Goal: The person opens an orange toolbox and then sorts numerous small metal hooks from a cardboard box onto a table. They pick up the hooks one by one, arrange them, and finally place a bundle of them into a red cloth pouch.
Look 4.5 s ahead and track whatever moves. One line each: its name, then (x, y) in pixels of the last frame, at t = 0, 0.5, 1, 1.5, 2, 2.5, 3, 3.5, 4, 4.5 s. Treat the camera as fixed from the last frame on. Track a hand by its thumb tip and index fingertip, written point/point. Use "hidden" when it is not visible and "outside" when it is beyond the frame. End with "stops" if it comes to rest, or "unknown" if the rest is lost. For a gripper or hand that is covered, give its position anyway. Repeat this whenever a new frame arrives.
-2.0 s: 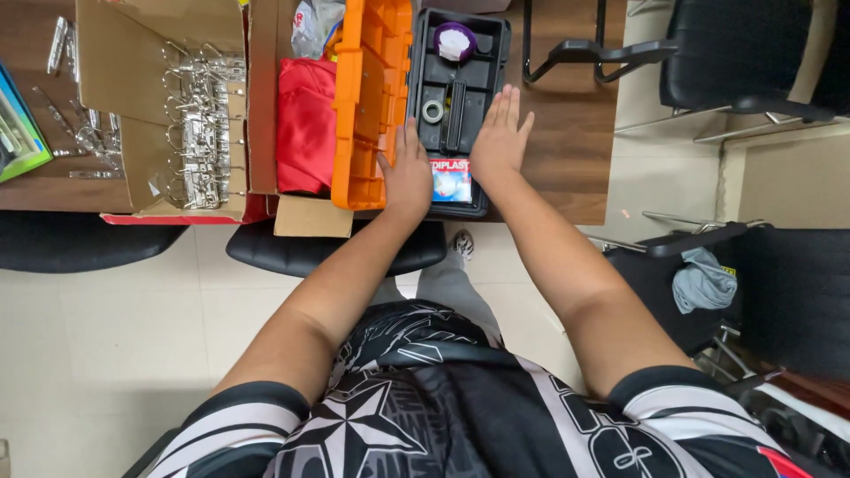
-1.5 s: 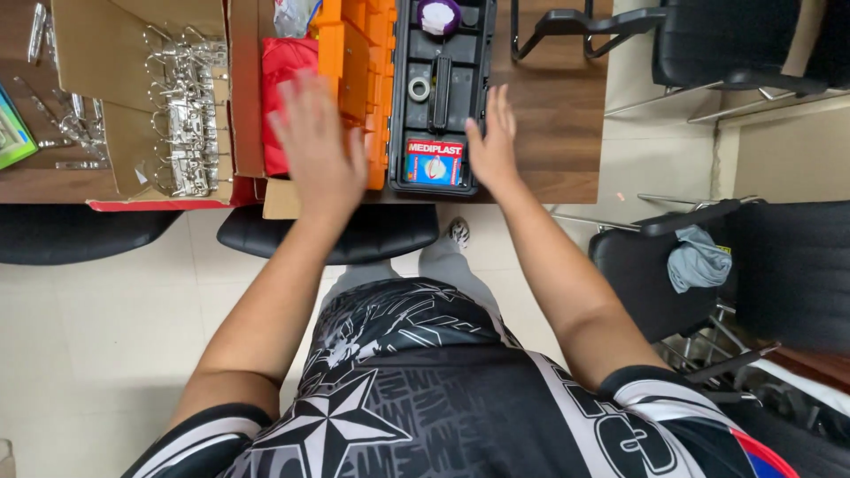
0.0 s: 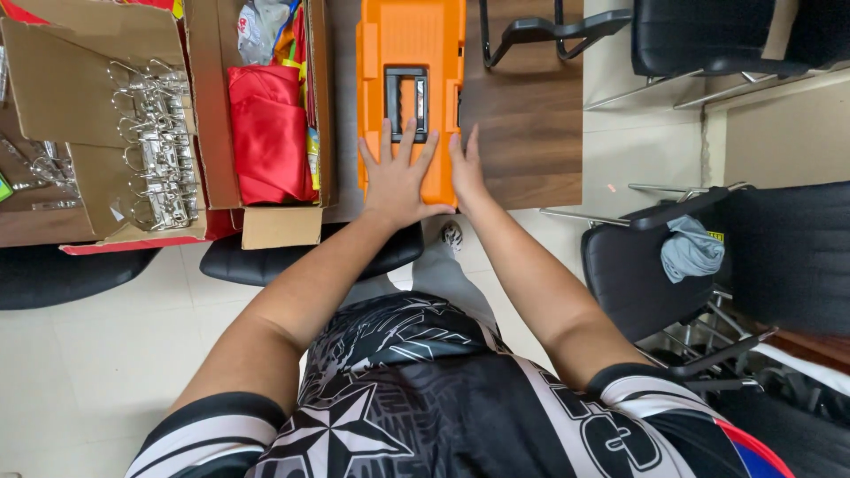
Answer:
orange toolbox: (410, 100) (387, 102) (389, 104) (385, 106) (382, 103) (382, 107) (381, 107) (377, 109) (385, 108) (398, 100)
left hand: (452, 213)/(435, 133) (425, 179)/(406, 85) (422, 178)/(401, 86) (420, 179)/(398, 89) (421, 178)/(397, 86) (421, 178)/(396, 87) (420, 179)/(396, 87) (418, 181)/(395, 90) (421, 162)/(385, 86) (391, 167)/(354, 150)
right hand: (456, 135)/(472, 126) (437, 134)/(417, 132) (434, 142)/(420, 144) (426, 146)/(463, 120) (427, 123)/(435, 114) (429, 120)/(434, 124) (431, 122)/(447, 110) (429, 123)/(416, 123) (439, 117)/(447, 108) (444, 139)/(446, 118)

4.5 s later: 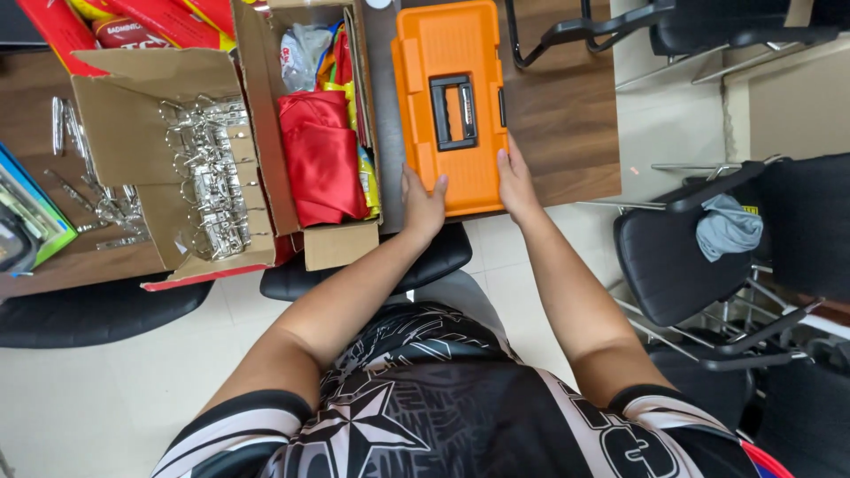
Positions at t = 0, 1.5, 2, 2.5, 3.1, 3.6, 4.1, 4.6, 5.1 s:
orange toolbox: (452, 110) (449, 114) (438, 109) (443, 111) (446, 107) (418, 99) (375, 78) (346, 56) (353, 49)
left hand: (443, 177)/(403, 161) (450, 162)/(403, 130) (465, 152)/(446, 109) (468, 125)/(442, 84) (466, 135)/(457, 96) (450, 166)/(394, 113) (357, 173)/(311, 113) (332, 161)/(291, 100) (335, 157)/(293, 98)
right hand: (501, 148)/(499, 127) (524, 96)/(526, 82) (485, 76)/(465, 90) (487, 95)/(482, 97) (500, 96)/(505, 92) (448, 93)/(430, 85) outside outside outside

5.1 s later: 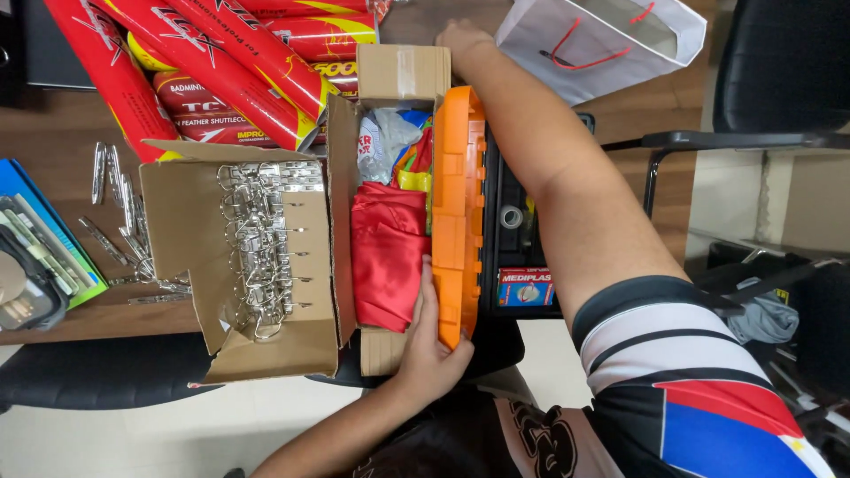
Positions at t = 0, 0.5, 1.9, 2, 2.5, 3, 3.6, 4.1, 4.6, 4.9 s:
orange toolbox: (498, 215) (514, 240) (538, 297) (542, 298) (553, 297) (550, 295) (562, 260) (553, 242) (555, 237) (564, 252)
white round roll: hidden hidden (571, 259) (573, 262) (591, 207) (582, 204) hidden hidden hidden hidden
left hand: (459, 336)/(418, 266) (460, 348)/(419, 276) (473, 377)/(440, 321) (479, 375)/(445, 324) (494, 375)/(459, 326) (496, 371)/(459, 324) (633, 385)/(619, 332) (607, 354)/(595, 302) stops

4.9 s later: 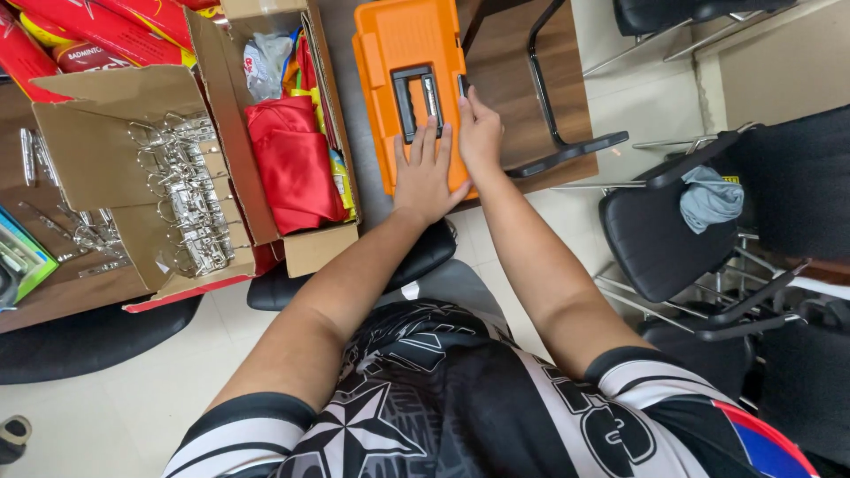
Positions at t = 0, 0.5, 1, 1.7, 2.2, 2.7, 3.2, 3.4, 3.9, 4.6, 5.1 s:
orange toolbox: (416, 100) (414, 99) (413, 102) (406, 100) (426, 97) (435, 105) stops
cardboard box of metal binder mechanisms: (151, 181) (151, 181) (151, 181) (151, 181) (151, 181) (151, 181) (151, 181) (151, 181) (151, 181) (202, 188) (183, 189)
left hand: (470, 182)/(445, 127) (469, 182)/(443, 127) (469, 182)/(441, 125) (462, 182)/(433, 123) (482, 182)/(453, 125) (410, 205)/(366, 157) (407, 196)/(376, 153) (371, 219)/(348, 177) (121, 253)/(75, 230) (201, 250)/(186, 219) (150, 229)/(130, 227)
right hand: (466, 96)/(470, 87) (448, 102)/(470, 78) (427, 98)/(439, 88) (436, 105)/(478, 62) (564, 174)/(570, 153) (518, 178)/(530, 136) (463, 212)/(467, 181) (421, 190)/(419, 157) (287, 207)/(277, 185) (275, 201)/(251, 164) (268, 200)/(249, 170)

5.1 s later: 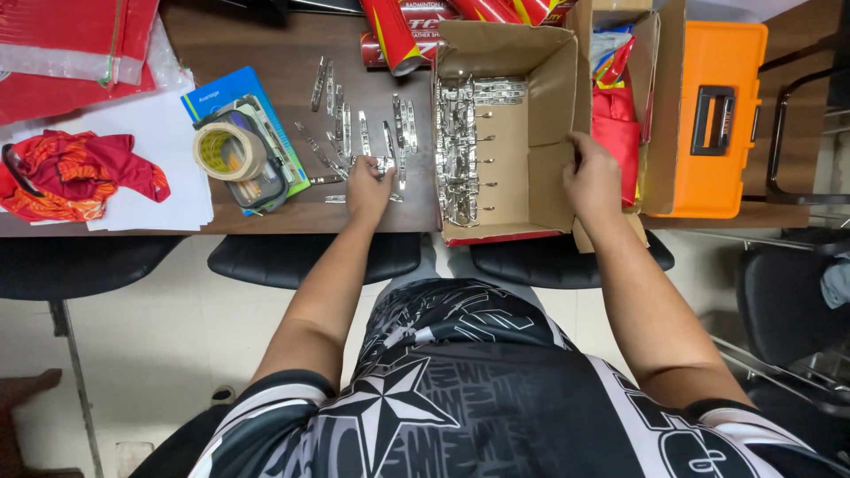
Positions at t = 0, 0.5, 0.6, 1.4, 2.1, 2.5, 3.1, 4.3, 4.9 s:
cardboard box of metal binder mechanisms: (509, 133) (508, 130) (509, 135) (521, 133) (531, 126) stops
flat metal binder clip: (389, 141) (389, 131) (385, 130) (384, 119) (468, 167) (505, 109) (499, 91) (507, 88) (518, 98)
left hand: (390, 169)/(373, 163) (402, 154)/(392, 152) (408, 139)/(398, 134) (404, 124)/(394, 128) (448, 164)/(453, 169) (421, 196)/(424, 184) (401, 196)/(405, 185) (397, 200)/(400, 190) (425, 116)/(421, 114)
right hand: (573, 162)/(572, 131) (571, 162)/(568, 132) (573, 164)/(570, 134) (574, 159)/(584, 129) (493, 175)/(493, 159) (509, 111)/(510, 103) (513, 90)/(509, 86) (522, 90)/(516, 87) (536, 104)/(535, 97)

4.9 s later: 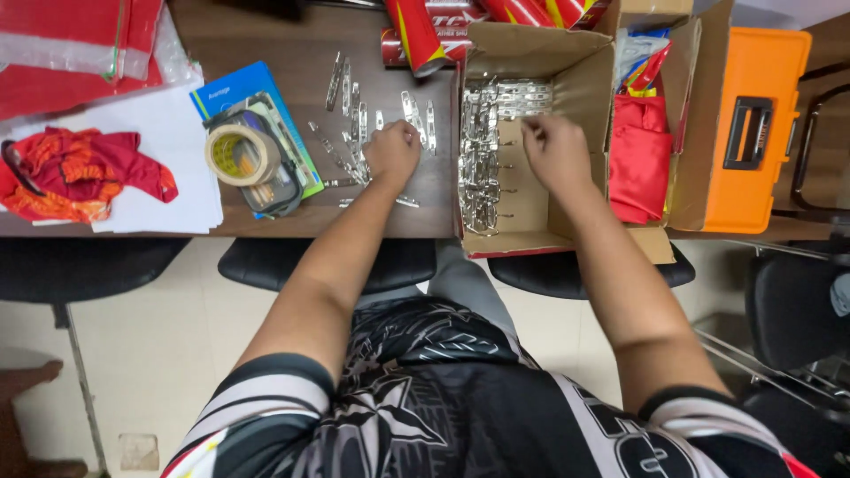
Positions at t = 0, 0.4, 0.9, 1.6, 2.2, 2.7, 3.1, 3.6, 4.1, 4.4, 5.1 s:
flat metal binder clip: (430, 126) (436, 122) (412, 131) (494, 168) (514, 125) (506, 125) (506, 127) (519, 131) (533, 135) stops
left hand: (416, 135)/(412, 132) (434, 154)/(426, 146) (394, 164)/(385, 160) (410, 235)/(406, 211) (394, 258)/(393, 250) (394, 259)/(394, 251) (392, 263)/(392, 256) (390, 264)/(390, 257) (379, 259)/(381, 252) stops
right hand: (527, 129)/(527, 121) (540, 208)/(538, 202) (501, 199)/(497, 190) (507, 162)/(497, 149) (533, 127)/(530, 124) (514, 130)/(514, 120) (523, 128)/(519, 123) (494, 99)/(497, 90) (438, 109)/(438, 100) (442, 132)/(449, 127) (446, 144)/(458, 127)

